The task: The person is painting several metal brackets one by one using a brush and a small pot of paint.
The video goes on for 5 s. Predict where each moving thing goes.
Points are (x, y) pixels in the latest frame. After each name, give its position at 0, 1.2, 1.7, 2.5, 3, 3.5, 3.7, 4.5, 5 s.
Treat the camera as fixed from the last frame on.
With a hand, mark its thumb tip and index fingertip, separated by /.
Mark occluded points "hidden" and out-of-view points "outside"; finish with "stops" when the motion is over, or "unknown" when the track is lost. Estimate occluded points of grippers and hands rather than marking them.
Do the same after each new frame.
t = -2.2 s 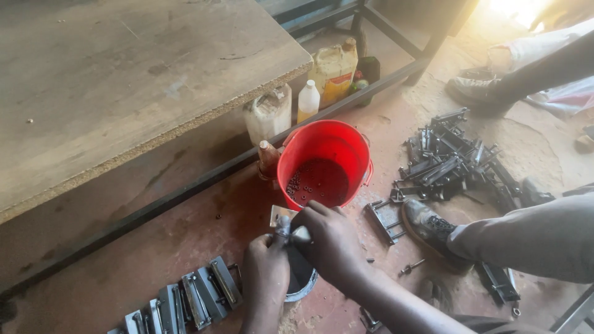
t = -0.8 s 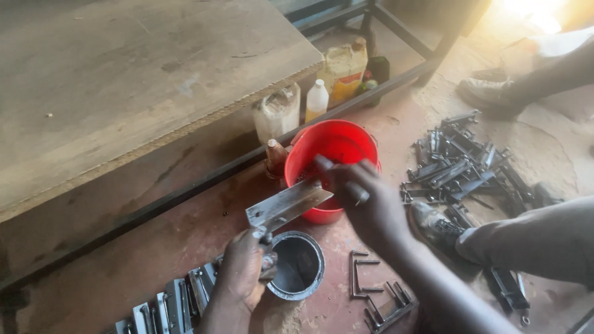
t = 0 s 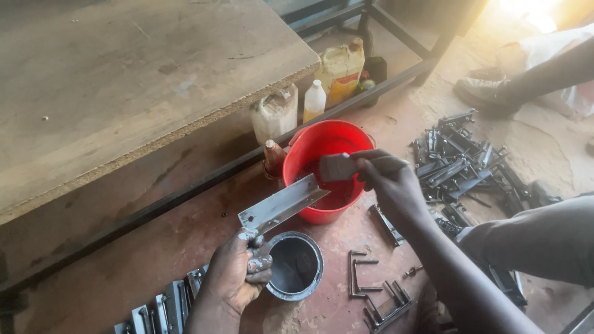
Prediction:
paint brush: (351, 167) (323, 178) (296, 200) (286, 206) (340, 176) (333, 184) (354, 175) (306, 240) (287, 257)
metal angle bracket with holes: (283, 206) (292, 210) (291, 222) (286, 225) (278, 204) (286, 207) (276, 195) (253, 216) (247, 213)
left hand: (258, 231)/(255, 242) (268, 236)/(264, 243) (276, 229)/(275, 239) (275, 229)/(277, 237) (254, 232)/(251, 241) (261, 230)/(258, 240) (253, 221)/(262, 231) (238, 234)/(246, 246) (235, 229)/(244, 243)
right hand: (355, 162)/(345, 160) (334, 176)/(322, 168) (314, 193)/(303, 187) (301, 203)/(291, 194) (350, 176)/(341, 168) (339, 179)/(329, 175) (367, 152)/(356, 173) (308, 245)/(299, 240) (282, 258)/(282, 253)

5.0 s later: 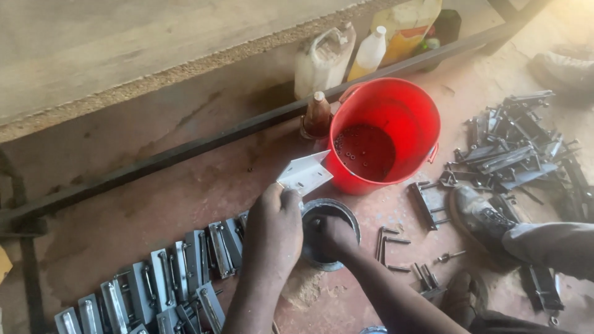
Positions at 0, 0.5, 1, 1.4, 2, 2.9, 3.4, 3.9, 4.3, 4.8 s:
paint brush: (316, 225) (384, 195) (407, 167) (409, 163) (442, 152) (462, 151) (479, 147) (412, 165) (413, 144) (434, 135)
metal angle bracket with holes: (304, 174) (327, 174) (362, 174) (361, 175) (351, 175) (360, 171) (353, 169) (361, 178) (365, 180) (359, 173)
left hand: (290, 191)/(297, 209) (301, 195)/(306, 209) (326, 192)/(335, 193) (320, 196)/(328, 185) (315, 195)/(325, 200) (320, 194)/(321, 205) (314, 193)/(322, 203) (328, 196)/(330, 205) (328, 196)/(324, 211) (325, 199)/(320, 212)
right hand: (312, 226)/(311, 220) (410, 185)/(404, 191) (451, 140)/(439, 154) (454, 133)/(434, 151) (472, 132)/(465, 146) (502, 135)/(497, 153) (514, 138)/(507, 151) (454, 144)/(444, 151) (459, 132)/(429, 137) (473, 131)/(446, 128)

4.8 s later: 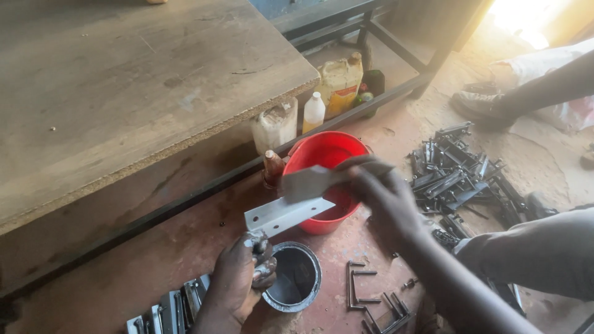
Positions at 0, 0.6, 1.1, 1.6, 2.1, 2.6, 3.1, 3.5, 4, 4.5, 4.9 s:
paint brush: (325, 179) (335, 192) (313, 218) (294, 244) (301, 249) (324, 217) (306, 218) (313, 195) (268, 251) (336, 172) (306, 241)
metal angle bracket with holes: (287, 213) (283, 216) (283, 217) (279, 225) (289, 246) (294, 270) (277, 237) (269, 222) (250, 211) (270, 206) (237, 212)
left hand: (263, 239)/(257, 250) (258, 240)/(268, 245) (260, 239)/(275, 234) (279, 238)/(294, 248) (282, 263)/(291, 260) (273, 253)/(274, 272) (246, 240)/(250, 254) (231, 250)/(229, 248) (223, 244)/(219, 250) (242, 239)/(231, 240) (218, 238)/(219, 237)
right hand: (347, 173)/(335, 172) (325, 202)/(324, 204) (298, 226)/(298, 219) (294, 249)/(287, 242) (301, 253)/(308, 250) (320, 188)/(332, 209) (315, 200)/(316, 212) (314, 202)/(309, 190) (282, 252)/(269, 242) (335, 185)/(330, 168) (324, 220)/(305, 231)

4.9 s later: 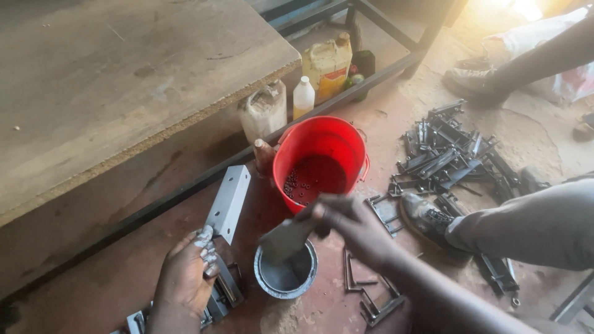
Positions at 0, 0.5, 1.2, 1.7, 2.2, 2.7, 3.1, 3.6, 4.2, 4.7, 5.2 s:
paint brush: (297, 230) (372, 246) (370, 282) (368, 311) (367, 309) (376, 283) (391, 241) (371, 243) (365, 244) (339, 211) (329, 234)
metal angle bracket with holes: (228, 204) (238, 225) (244, 224) (244, 235) (256, 230) (264, 229) (269, 230) (293, 239) (287, 235) (302, 248) (309, 267)
U-shaped metal bolt piece: (354, 271) (354, 271) (354, 271) (342, 252) (339, 261) (354, 281) (289, 243) (304, 230) (275, 250) (291, 263) (308, 286)
U-shaped metal bolt piece: (346, 271) (346, 271) (346, 271) (338, 251) (335, 267) (343, 281) (328, 275) (324, 271) (319, 268) (353, 264) (378, 277)
left hand: (210, 231)/(212, 230) (218, 246)/(227, 256) (221, 242)/(224, 250) (220, 249)/(227, 259) (233, 238)/(239, 253) (239, 233)/(245, 227) (239, 238)/(244, 244) (257, 239)/(273, 245) (253, 237)/(268, 238) (274, 243)/(285, 253) (290, 256)/(298, 254)
right hand: (314, 208)/(296, 220) (366, 251)/(367, 256) (355, 275)/(358, 280) (348, 276)/(354, 278) (341, 277)/(347, 279) (382, 250)/(378, 253) (352, 223)/(348, 224) (335, 220)/(333, 220) (332, 226)/(321, 225) (325, 224)/(321, 221) (323, 245)/(320, 243)

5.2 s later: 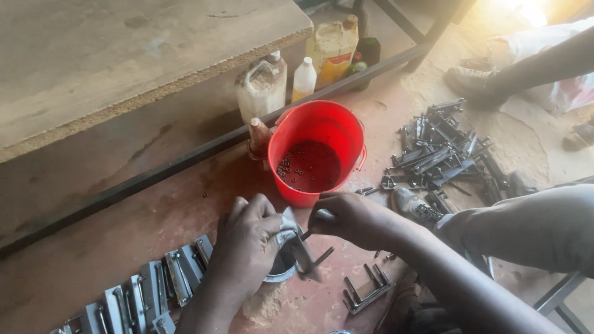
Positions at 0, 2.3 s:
paint brush: (321, 217) (303, 215)
right hand: (314, 228)/(311, 225) (308, 207)/(302, 217)

